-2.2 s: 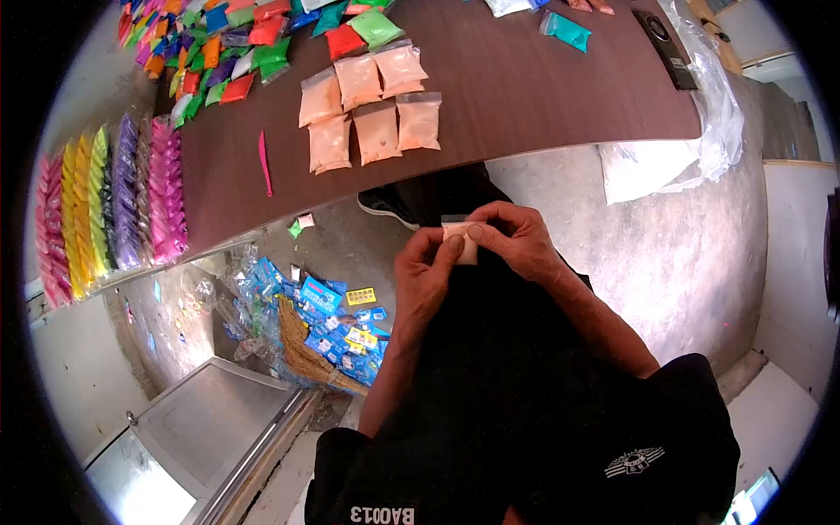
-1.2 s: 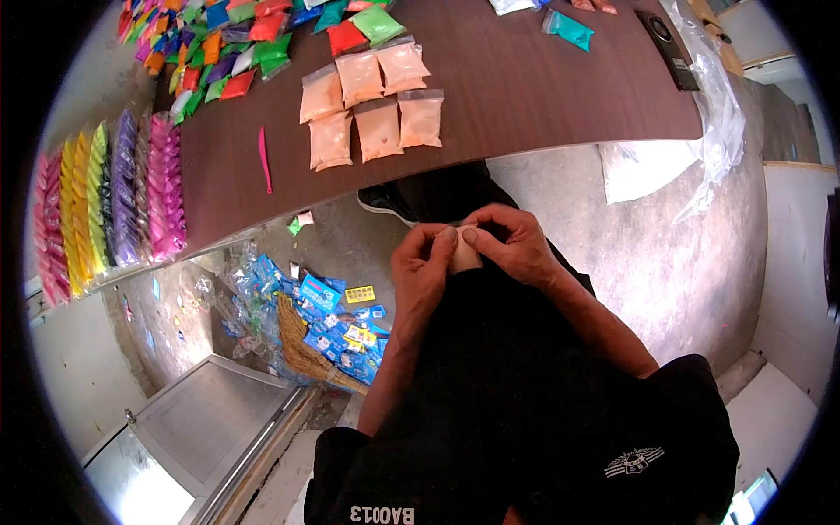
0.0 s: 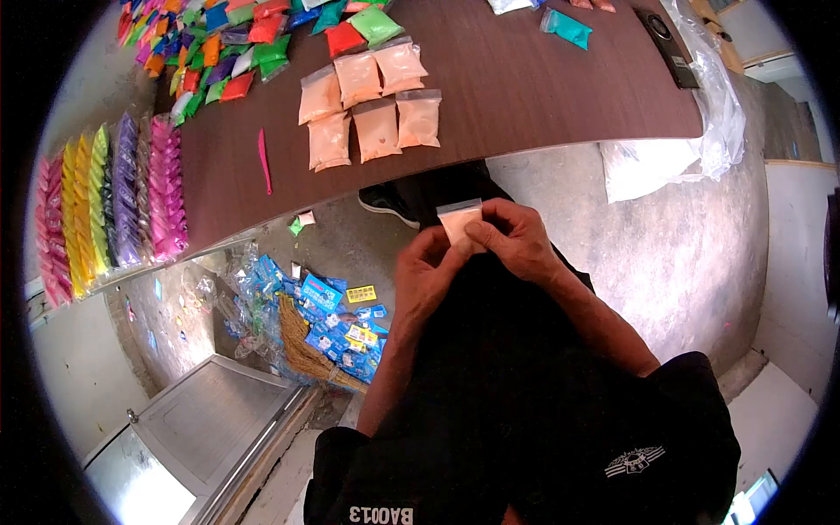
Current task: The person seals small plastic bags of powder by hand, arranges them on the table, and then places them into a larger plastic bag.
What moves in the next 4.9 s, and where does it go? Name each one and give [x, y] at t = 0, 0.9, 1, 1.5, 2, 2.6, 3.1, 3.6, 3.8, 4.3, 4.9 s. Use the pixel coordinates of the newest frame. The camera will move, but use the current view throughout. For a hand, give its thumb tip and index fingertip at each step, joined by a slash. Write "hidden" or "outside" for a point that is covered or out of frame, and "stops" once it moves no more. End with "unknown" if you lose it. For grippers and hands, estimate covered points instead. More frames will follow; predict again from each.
small zip bag of peach powder: [461, 226] [461, 217] [463, 219] [465, 224] [459, 240] [435, 248] [536, 95] [531, 70] [532, 69] [536, 69] [532, 77]
pink plastic sculpting knife: [264, 160] [264, 160] [264, 160] [264, 160] [264, 160] [264, 160] [264, 160] [258, 158] [260, 159] [260, 165] [239, 144]
left hand: [463, 242]/[458, 231] [457, 238]/[454, 225] [459, 238]/[456, 227] [458, 240]/[458, 231] [451, 240]/[450, 234] [420, 245]/[423, 238] [265, 197]/[263, 195] [254, 164]/[248, 171] [253, 166]/[248, 176] [257, 170]/[254, 175] [234, 147]/[236, 146]
right hand: [471, 225]/[468, 221] [471, 230]/[466, 216] [472, 229]/[467, 214] [473, 228]/[468, 216] [468, 231]/[465, 222] [444, 241]/[444, 230] [543, 83]/[544, 88] [549, 58]/[554, 40] [546, 59]/[551, 44] [534, 87]/[543, 63] [528, 116]/[538, 78]

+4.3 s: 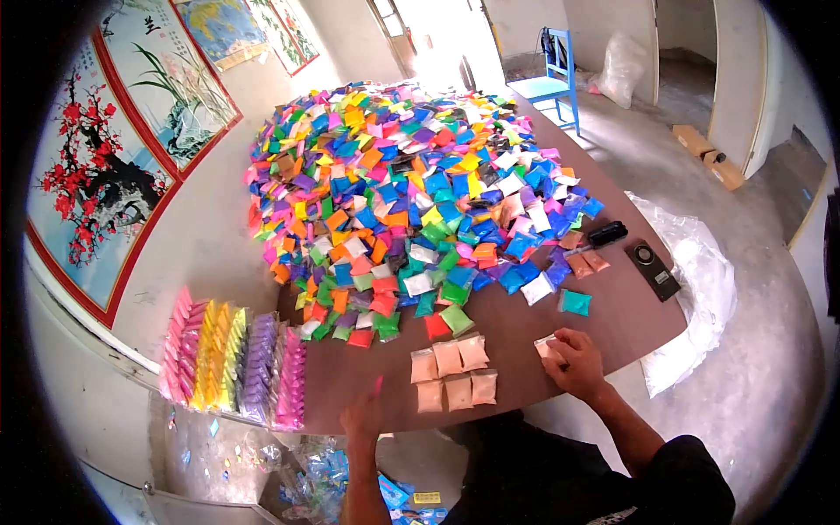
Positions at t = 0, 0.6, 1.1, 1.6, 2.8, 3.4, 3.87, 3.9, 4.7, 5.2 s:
small zip bag of peach powder: [549, 349] [547, 355] [564, 361] stops
pink plastic sculpting knife: [375, 395] [367, 381] [535, 369] [542, 358] [549, 362] [553, 369] [550, 368] stops
left hand: [376, 400]/[373, 401] [368, 385]/[367, 384] [534, 370]/[531, 369] [544, 355]/[537, 359] [551, 360]/[543, 367] [553, 369]/[546, 374] stops
right hand: [548, 361]/[552, 344] [546, 379]/[550, 355] [568, 381]/[569, 362] [565, 377]/[567, 362] [565, 372]/[571, 358] [569, 367]/[572, 359] [568, 367]/[574, 358] stops

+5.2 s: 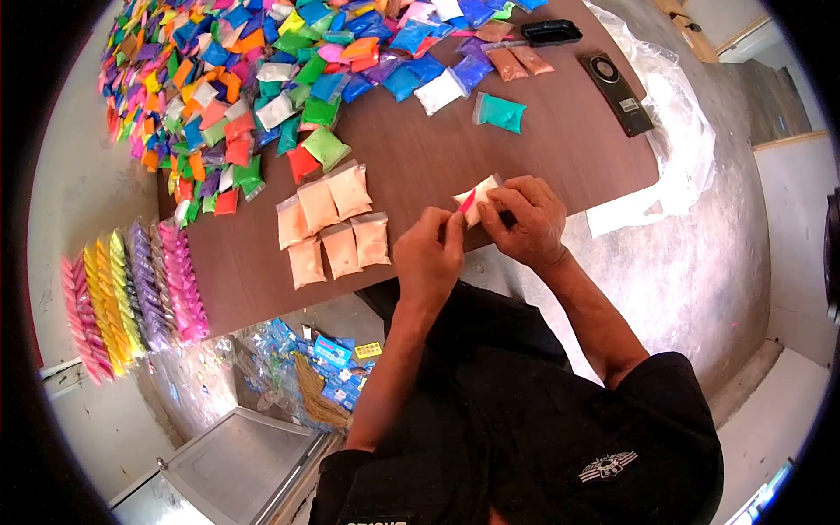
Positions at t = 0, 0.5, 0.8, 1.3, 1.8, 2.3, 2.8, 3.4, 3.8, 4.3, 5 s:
pink plastic sculpting knife: [459, 213] [462, 213] [450, 203] [456, 208] [462, 211] [459, 200] [457, 193] [446, 206] [437, 206] [443, 207] [466, 211]
left hand: [458, 216]/[449, 225] [457, 216]/[449, 227] [446, 204]/[441, 212] [454, 213]/[447, 221] [457, 214]/[451, 222] [458, 208]/[449, 215] [456, 199]/[447, 207] [445, 209]/[439, 215] [438, 209]/[433, 216] [445, 213]/[437, 218] [463, 214]/[456, 221]
right hand: [486, 203]/[496, 195] [485, 201]/[499, 192] [483, 202]/[496, 190] [481, 201]/[495, 189] [480, 202]/[496, 191] [483, 203]/[497, 193] [488, 202]/[499, 193] [485, 209]/[497, 192] [486, 221]/[491, 201] [497, 196]/[498, 192] [499, 196]/[501, 192]

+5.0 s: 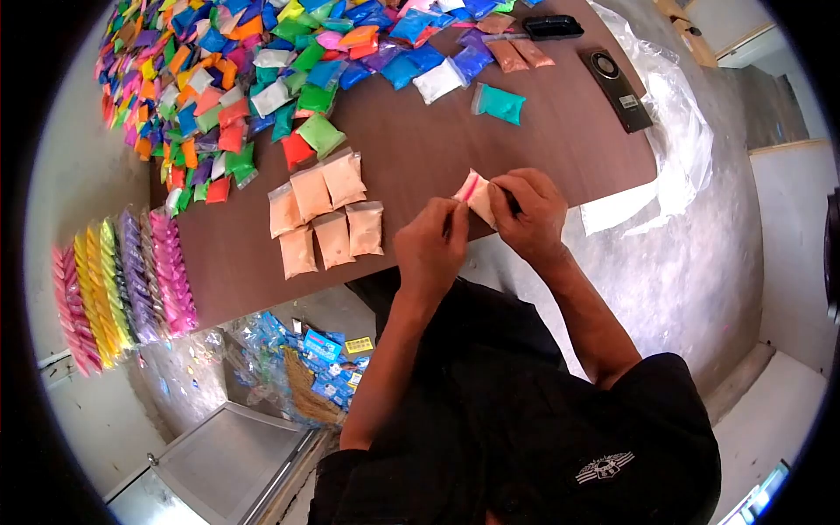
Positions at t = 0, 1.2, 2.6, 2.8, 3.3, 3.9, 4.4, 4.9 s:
small zip bag of peach powder: [478, 197] [482, 197] [476, 185] [475, 182] stops
pink plastic sculpting knife: [463, 201] [475, 186] [447, 190] [462, 199] [464, 196] [455, 191] [456, 195] [459, 187]
left hand: [460, 203]/[453, 211] [473, 186]/[462, 193] [449, 190]/[441, 198] [461, 201]/[453, 210] [461, 197]/[453, 209] [456, 193]/[447, 203] [456, 198]/[447, 210] [459, 188]/[449, 196]

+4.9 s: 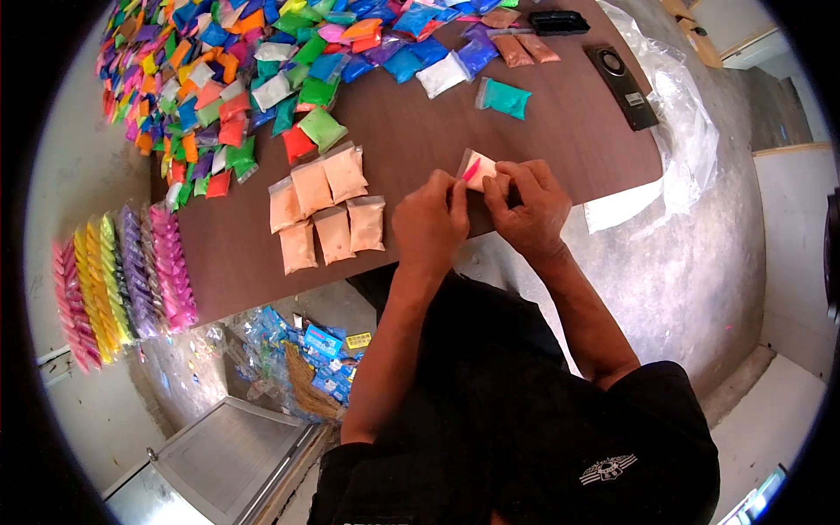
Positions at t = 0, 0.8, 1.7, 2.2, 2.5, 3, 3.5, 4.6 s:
small zip bag of peach powder: [478, 172] [481, 171] [479, 172] [407, 223] [349, 236] [335, 236] stops
pink plastic sculpting knife: [462, 182] [471, 166] [246, 227] [234, 239] [233, 241] [233, 241] [234, 239] [238, 236]
left hand: [463, 183]/[452, 191] [473, 168]/[462, 176] [245, 230]/[250, 239] [232, 241]/[234, 245] [231, 243]/[233, 247] [231, 244]/[233, 248] [232, 244]/[234, 247] [237, 239]/[238, 246]
right hand: [493, 178]/[503, 167] [493, 178]/[502, 165] [494, 179]/[502, 168] [401, 234]/[413, 221] [336, 247]/[355, 223] [323, 243]/[338, 231] [316, 244]/[333, 240] [409, 204]/[420, 206]

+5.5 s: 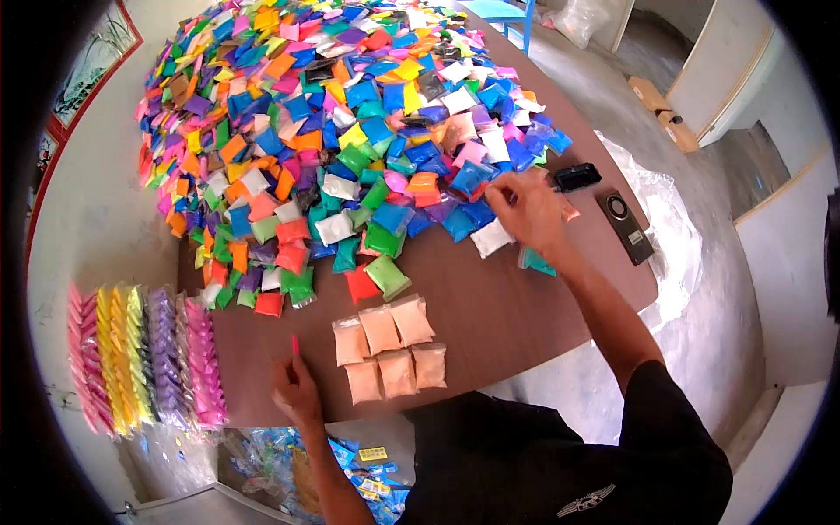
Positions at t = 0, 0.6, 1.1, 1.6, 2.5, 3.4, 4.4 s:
pink plastic sculpting knife: [297, 360] [296, 354] [295, 358] [294, 359] [301, 374] [302, 384] [302, 384]
small zip bag of peach powder: [461, 126] [461, 126] [455, 105] [463, 98] [534, 347] [506, 410] [489, 425]
left hand: [294, 358]/[294, 367] [294, 355]/[293, 360] [293, 357]/[292, 361] [292, 357]/[293, 365] [304, 375]/[295, 376] [504, 436]/[503, 425] [485, 434]/[485, 430]
right hand: [492, 192]/[497, 191] [468, 96]/[472, 89] [473, 100]/[474, 98] [477, 89]/[483, 91] [558, 346]/[560, 349] [510, 418]/[506, 419] [495, 423]/[490, 423]

